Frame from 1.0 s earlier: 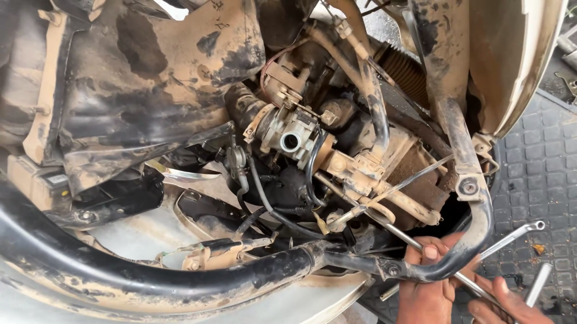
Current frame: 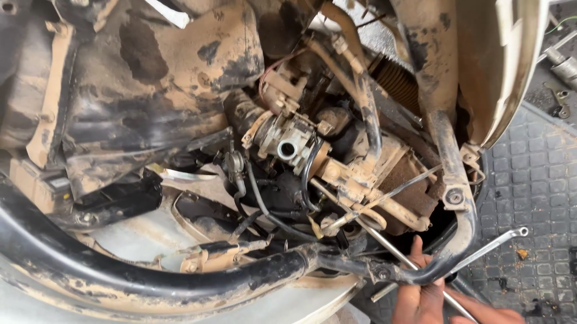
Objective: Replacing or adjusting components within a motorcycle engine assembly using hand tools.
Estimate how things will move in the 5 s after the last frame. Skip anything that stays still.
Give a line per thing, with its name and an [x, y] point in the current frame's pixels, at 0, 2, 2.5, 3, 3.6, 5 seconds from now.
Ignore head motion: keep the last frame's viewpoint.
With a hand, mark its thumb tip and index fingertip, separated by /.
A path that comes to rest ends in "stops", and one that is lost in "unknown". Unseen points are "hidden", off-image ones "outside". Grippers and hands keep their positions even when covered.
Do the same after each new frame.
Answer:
T-handle socket wrench: [406, 261] [408, 255] [451, 240] [484, 229] [454, 226] [433, 209]

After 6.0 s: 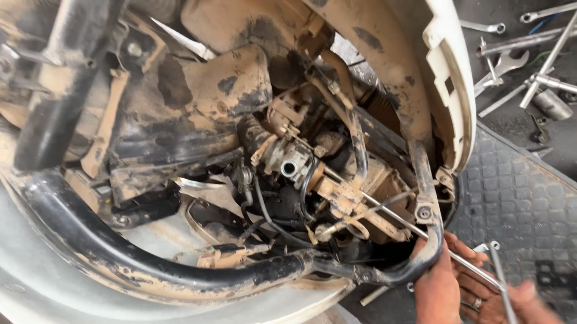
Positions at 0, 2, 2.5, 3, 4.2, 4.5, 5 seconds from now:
T-handle socket wrench: [420, 233] hidden [463, 280] [476, 276] [493, 291] stops
left hand: [438, 235]/[450, 235] [315, 164]/[299, 111] [312, 174]/[275, 121] [308, 175]/[274, 126] [263, 159]/[279, 138] [267, 156]/[278, 138] [308, 189]/[316, 139]

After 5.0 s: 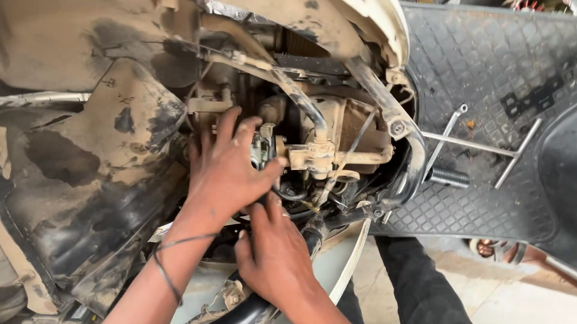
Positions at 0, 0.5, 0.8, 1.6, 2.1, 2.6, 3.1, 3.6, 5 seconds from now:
left hand: [280, 166]/[254, 112] [272, 162]/[257, 116] [269, 161]/[255, 119] [269, 162]/[260, 120] [267, 168]/[259, 114] [271, 166]/[261, 116] [266, 169]/[256, 117] [263, 171]/[256, 117] [282, 137]/[279, 125]
right hand: [246, 241]/[252, 202] [252, 253]/[255, 216] [274, 237]/[278, 216] [281, 232]/[284, 221] [290, 223]/[292, 214] [324, 151]/[317, 132] [302, 141]/[298, 135] [305, 140]/[298, 136] [286, 173]/[285, 171]

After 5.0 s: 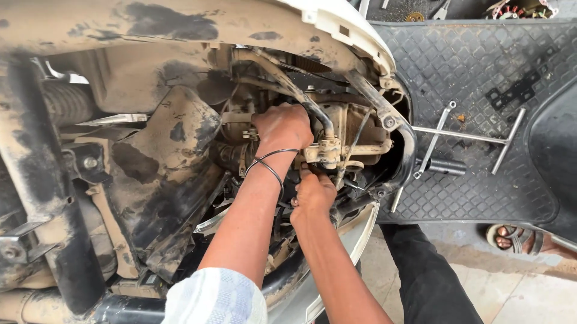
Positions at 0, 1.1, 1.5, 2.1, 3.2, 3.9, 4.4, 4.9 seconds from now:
T-handle socket wrench: [464, 136] [442, 126] [472, 136] [376, 158] [387, 148] [391, 153] [393, 153] [394, 160]
left hand: [298, 136]/[296, 127] [332, 157]/[332, 157] [483, 166]/[466, 167] [385, 164]/[386, 154] [418, 149]/[411, 143] [416, 151]/[420, 148] [404, 144]/[407, 148] [402, 142]/[406, 144]
right hand: [303, 168]/[302, 167] [458, 137]/[459, 125] [511, 151]/[508, 147] [415, 160]/[412, 154] [448, 143]/[444, 128] [478, 139]/[459, 139] [458, 161]/[438, 162] unknown

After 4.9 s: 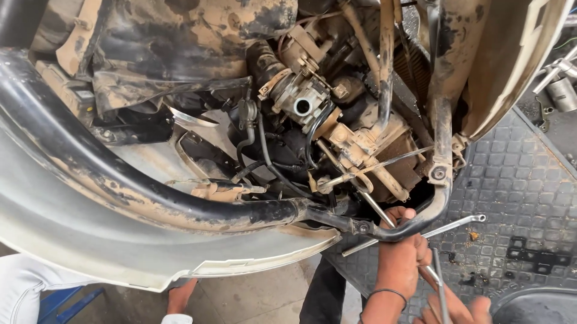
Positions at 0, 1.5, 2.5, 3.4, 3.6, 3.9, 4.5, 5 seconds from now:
T-handle socket wrench: [388, 221] [386, 227] [378, 230] [431, 244] [441, 247] [411, 205] [403, 209] [422, 220]
left hand: [412, 210]/[413, 217] [417, 250]/[419, 246] [405, 233]/[407, 231] [474, 275]/[462, 265] [402, 221]/[396, 212] [387, 194]/[383, 190] [440, 250]/[431, 242] [457, 228]/[469, 232]

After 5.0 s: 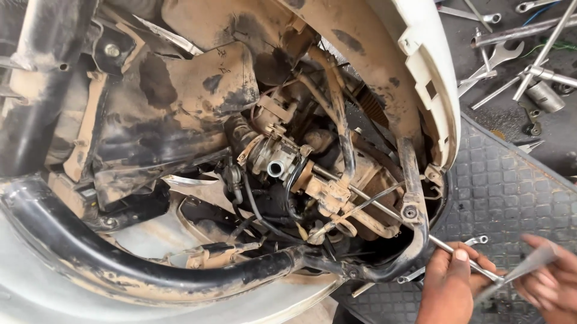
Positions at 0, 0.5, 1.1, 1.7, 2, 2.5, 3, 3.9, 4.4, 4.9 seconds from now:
T-handle socket wrench: [430, 238] [411, 236] [401, 226] [401, 223] [402, 225] [400, 227] [399, 225] [462, 273] [409, 280] [391, 278]
left hand: [457, 248]/[470, 250] [436, 239]/[445, 243] [433, 219]/[434, 247] [449, 220]/[434, 232] [449, 223]/[434, 226] [447, 221]/[429, 229] [444, 219]/[426, 231] [441, 228]/[432, 234] unknown
right hand: [538, 274]/[527, 255] [511, 301]/[490, 275] [501, 287]/[479, 269] [527, 284]/[510, 248] [489, 314]/[474, 289] [498, 295]/[486, 270] [495, 309]/[477, 291] [493, 268]/[480, 251] [453, 304]/[444, 293] unknown

